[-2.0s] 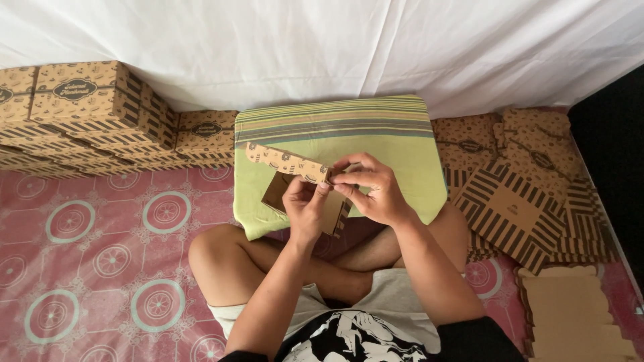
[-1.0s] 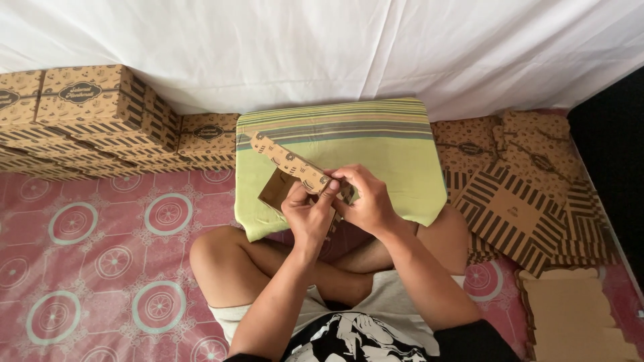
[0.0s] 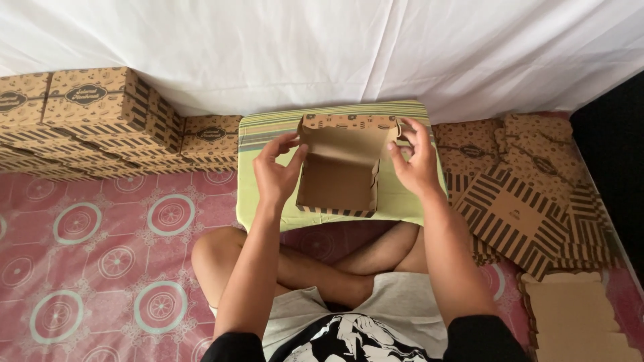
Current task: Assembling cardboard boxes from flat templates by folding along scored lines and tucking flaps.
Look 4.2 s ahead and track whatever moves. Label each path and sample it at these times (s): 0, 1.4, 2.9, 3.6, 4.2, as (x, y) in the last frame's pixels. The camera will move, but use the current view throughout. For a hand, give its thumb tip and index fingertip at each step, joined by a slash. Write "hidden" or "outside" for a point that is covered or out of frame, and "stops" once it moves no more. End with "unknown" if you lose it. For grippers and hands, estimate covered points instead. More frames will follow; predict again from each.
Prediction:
printed brown cardboard box: (342, 167) (358, 184) stops
left hand: (305, 147)/(295, 135) (341, 169)/(343, 167) (338, 170)/(339, 170) (337, 169)/(336, 171) (334, 170)/(331, 172)
right hand: (390, 142)/(405, 116) (347, 172)/(349, 172) (354, 176)/(353, 174) (349, 178)/(349, 177) (343, 176)/(346, 178)

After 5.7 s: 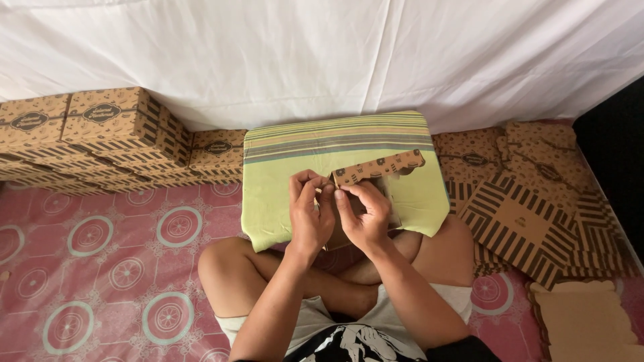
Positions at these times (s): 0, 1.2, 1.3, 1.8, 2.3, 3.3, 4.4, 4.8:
printed brown cardboard box: (362, 195) (370, 193) (369, 193) (364, 181) (340, 177) (339, 197) (336, 185) (336, 191)
left hand: (329, 185)/(332, 185) (337, 187)/(325, 173) (334, 186)/(327, 173) (322, 195)/(327, 181) (312, 190)/(313, 183) (304, 183)/(295, 166) (285, 152)/(286, 136) (279, 170)/(295, 153)
right hand: (337, 192)/(340, 192) (339, 184)/(340, 182) (327, 187)/(334, 190) (310, 187)/(325, 194) (360, 171)/(361, 162) (364, 179)/(371, 178) (377, 146)/(378, 124) (386, 145)/(379, 148)

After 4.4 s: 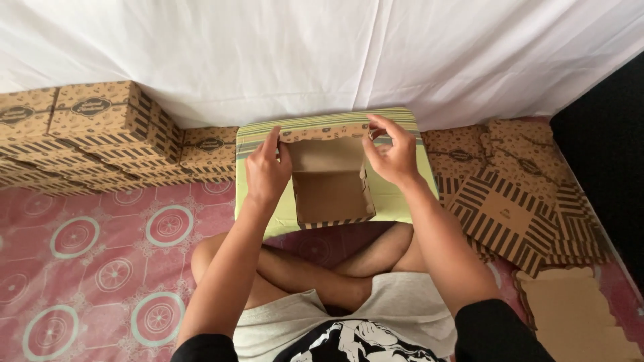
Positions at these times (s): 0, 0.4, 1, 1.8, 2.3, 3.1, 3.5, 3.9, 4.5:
printed brown cardboard box: (329, 176) (329, 181) (336, 174) (333, 186) (333, 194) (335, 181) stops
left hand: (278, 144)/(279, 127) (273, 159)/(289, 143) (283, 143)/(294, 141) (289, 179)/(292, 170) (282, 202)/(280, 198) (315, 205)/(295, 185) (306, 200)/(292, 196) (304, 202)/(296, 198) (296, 158)/(290, 144)
right hand: (367, 137)/(369, 115) (377, 135)/(370, 138) (377, 149)/(378, 121) (375, 167)/(373, 158) (377, 188)/(378, 187) (361, 191)/(375, 189) (364, 196)/(371, 197) (366, 188)/(374, 187) (364, 192)/(363, 186)

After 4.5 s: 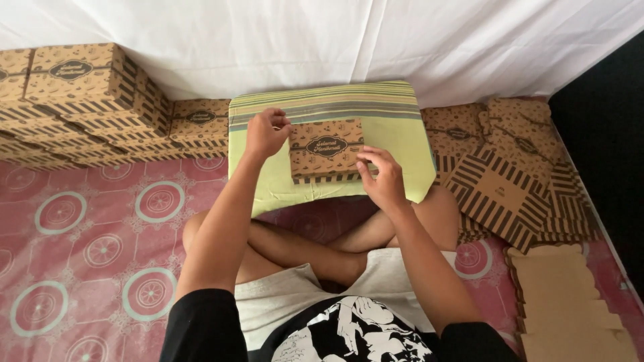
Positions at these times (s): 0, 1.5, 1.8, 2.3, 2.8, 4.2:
left hand: (290, 128)/(284, 115) (305, 126)/(297, 91) (310, 127)/(301, 87) (317, 126)/(316, 98) (324, 126)/(322, 105) (354, 121)/(356, 93)

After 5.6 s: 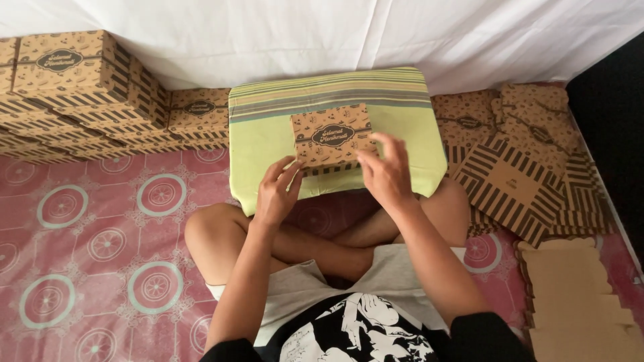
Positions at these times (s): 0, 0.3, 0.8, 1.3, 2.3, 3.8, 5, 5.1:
left hand: (301, 172)/(302, 163) (304, 170)/(307, 166) (304, 169)/(306, 164) (304, 169)/(306, 164) (308, 166)/(307, 165) (303, 162)/(297, 156) (292, 122)/(292, 124) (289, 120)/(289, 123)
right hand: (358, 156)/(356, 153) (318, 164)/(314, 166) (319, 162)/(314, 163) (325, 160)/(321, 161) (341, 160)/(335, 160) (367, 154)/(382, 136) (348, 142)/(369, 107) (345, 142)/(366, 107)

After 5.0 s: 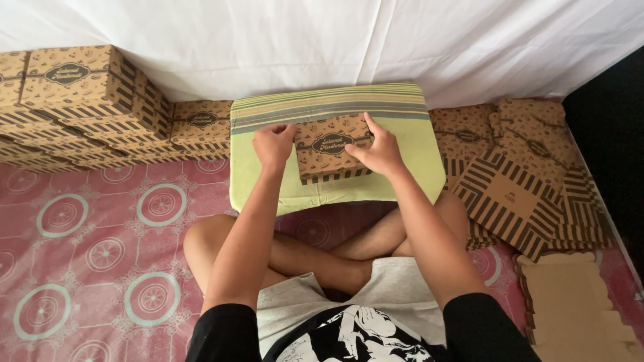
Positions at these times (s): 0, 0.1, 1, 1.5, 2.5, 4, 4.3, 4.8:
printed brown cardboard box: (333, 148) (330, 147) (302, 155) (161, 123) (192, 112) (205, 104) stops
flat striped cardboard template: (508, 196) (508, 196) (508, 196) (508, 196) (508, 196) (508, 196) (507, 181) (513, 182)
left hand: (292, 128)/(291, 129) (289, 126)/(289, 129) (255, 183)/(265, 182) (153, 134)/(137, 158) (188, 125)/(207, 119) (196, 263)/(204, 259) (198, 258)/(199, 246) (199, 257)/(200, 244)
right hand: (346, 147)/(366, 113) (343, 147)/(364, 113) (332, 158)/(349, 129) (393, 193)/(411, 164) (417, 234)/(432, 209) (465, 216)/(469, 203) (498, 206)/(496, 195) (564, 167)/(562, 161)

